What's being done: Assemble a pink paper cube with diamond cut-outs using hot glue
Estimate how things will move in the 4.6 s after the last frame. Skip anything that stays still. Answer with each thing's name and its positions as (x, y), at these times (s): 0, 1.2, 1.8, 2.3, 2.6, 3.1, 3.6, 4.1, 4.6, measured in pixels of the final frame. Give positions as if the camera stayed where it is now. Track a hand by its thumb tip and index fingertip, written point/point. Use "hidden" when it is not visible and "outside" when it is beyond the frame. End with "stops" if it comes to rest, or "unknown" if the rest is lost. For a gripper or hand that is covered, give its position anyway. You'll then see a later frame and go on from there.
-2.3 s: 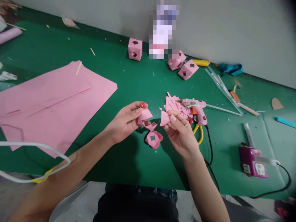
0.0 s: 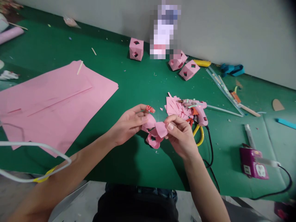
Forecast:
three-cone pink paper assembly: (149, 124) (152, 127) (153, 128) (153, 129) (153, 129) (152, 128) (153, 121) stops
small pink paper cone: (161, 129) (163, 131) (165, 133) (162, 133) (162, 133) (160, 133) (163, 122) (165, 123) (165, 123)
left hand: (150, 117)/(151, 111) (151, 123)/(154, 115) (153, 126)/(154, 115) (152, 128)/(155, 118) (153, 128)/(155, 117) (151, 127)/(154, 115) (159, 138)/(155, 105) (156, 138)/(158, 109) (156, 137)/(157, 111)
right hand: (166, 124)/(165, 124) (167, 126)/(165, 124) (171, 127)/(168, 127) (166, 128)/(163, 126) (164, 128)/(162, 126) (164, 128)/(161, 126) (165, 125)/(165, 118) (168, 125)/(168, 118) (169, 125)/(170, 119)

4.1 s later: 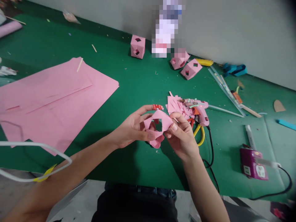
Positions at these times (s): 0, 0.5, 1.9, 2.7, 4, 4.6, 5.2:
three-cone pink paper assembly: (154, 121) (155, 122) (155, 117) (156, 118) (157, 114) stops
small pink paper cone: (167, 123) (167, 122) (166, 119) (164, 120) (166, 116) stops
left hand: (157, 138)/(160, 109) (157, 137)/(159, 111) (153, 120)/(154, 107) (156, 125)/(154, 110) (156, 122)/(150, 104) stops
right hand: (170, 125)/(170, 118) (171, 125)/(172, 119) (160, 131)/(170, 118) (156, 132)/(163, 117) (162, 125)/(170, 109) (162, 125)/(170, 107) (161, 127)/(168, 103)

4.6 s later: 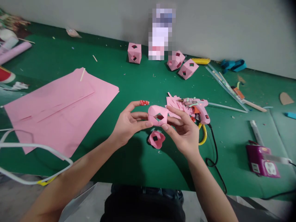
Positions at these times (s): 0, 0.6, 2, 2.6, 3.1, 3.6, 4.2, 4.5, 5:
three-cone pink paper assembly: (155, 115) (154, 116) (152, 118) (149, 121) (146, 123) (147, 123) (144, 121) (145, 120) (147, 121)
small pink paper cone: (164, 115) (163, 116) (159, 119) (157, 121) (154, 125) (155, 125) (165, 123) (162, 124) (158, 126)
left hand: (155, 124)/(147, 105) (155, 123)/(148, 105) (154, 122)/(149, 104) (149, 112)/(152, 106) (147, 114)/(151, 105) (151, 115)/(152, 107) (145, 109)/(150, 105) (146, 110)/(150, 107) (148, 114)/(151, 108)
right hand: (161, 125)/(167, 107) (160, 127)/(165, 104) (159, 127)/(155, 117) (162, 126)/(158, 114) (155, 130)/(158, 118) (157, 130)/(155, 122) (167, 124)/(165, 118) (164, 128)/(164, 126) (162, 127)/(161, 119)

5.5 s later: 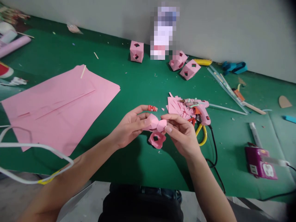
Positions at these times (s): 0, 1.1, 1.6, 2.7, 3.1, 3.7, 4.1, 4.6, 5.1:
small pink paper cone: (162, 125) (161, 129) (167, 123) (167, 122) (164, 123) (162, 123) (161, 124) (163, 122) (163, 121)
left hand: (153, 120)/(155, 110) (153, 123)/(155, 112) (158, 135)/(157, 109) (157, 135)/(158, 111) (157, 133)/(158, 110) (155, 128)/(157, 111) (153, 118)/(156, 109) (159, 133)/(153, 104) (159, 133)/(150, 102)
right hand: (164, 128)/(163, 117) (161, 132)/(159, 123) (169, 125)/(166, 121) (170, 122)/(172, 120) (167, 124)/(169, 122) (167, 124)/(167, 119) (164, 125)/(165, 119) (167, 122)/(166, 115) (170, 121)/(166, 115)

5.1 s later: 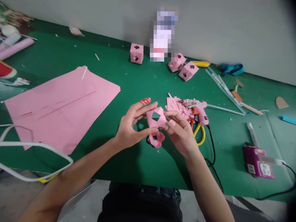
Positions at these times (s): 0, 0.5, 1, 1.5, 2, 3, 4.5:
three-cone pink paper assembly: (154, 118) (157, 127) (173, 116) (174, 118) (167, 117) (159, 118) (147, 114)
small pink paper cone: (162, 120) (164, 127) (181, 113) (181, 112) (171, 114) (163, 125) (155, 137)
pink paper half cube: (156, 139) (156, 139) (157, 137) (158, 122) (156, 120) (145, 107) (165, 112)
left hand: (157, 132)/(149, 102) (157, 134)/(148, 97) (156, 146)/(163, 117) (158, 129)/(156, 109) (158, 124)/(154, 112) (143, 103)/(147, 105) (151, 114)/(153, 107)
right hand: (168, 120)/(165, 115) (161, 130)/(159, 117) (181, 117)/(178, 104) (181, 118)/(178, 108) (170, 119)/(170, 109) (162, 123)/(163, 122) (158, 133)/(157, 129)

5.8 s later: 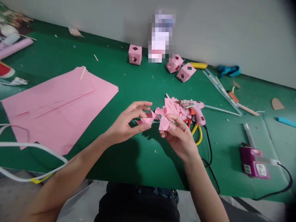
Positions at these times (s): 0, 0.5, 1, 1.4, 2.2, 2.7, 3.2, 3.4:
three-cone pink paper assembly: (146, 120) (146, 120) (148, 127) (151, 134) (151, 136) (153, 129) (156, 123) (156, 123)
small pink paper cone: (164, 124) (169, 125) (170, 126) (173, 128) (162, 130) (163, 127) (165, 124) (165, 124)
left hand: (150, 125)/(145, 125) (152, 126)/(146, 124) (152, 138)/(151, 130) (154, 143)/(158, 129) (155, 136)/(159, 124) (154, 127)/(157, 120) (158, 131)/(153, 114) (157, 132)/(153, 114)
right hand: (170, 126)/(167, 117) (163, 128)/(166, 120) (175, 127)/(175, 114) (174, 133)/(174, 121) (166, 131)/(165, 125) (166, 132)/(168, 125) (167, 128)/(171, 124) (166, 128)/(170, 125)

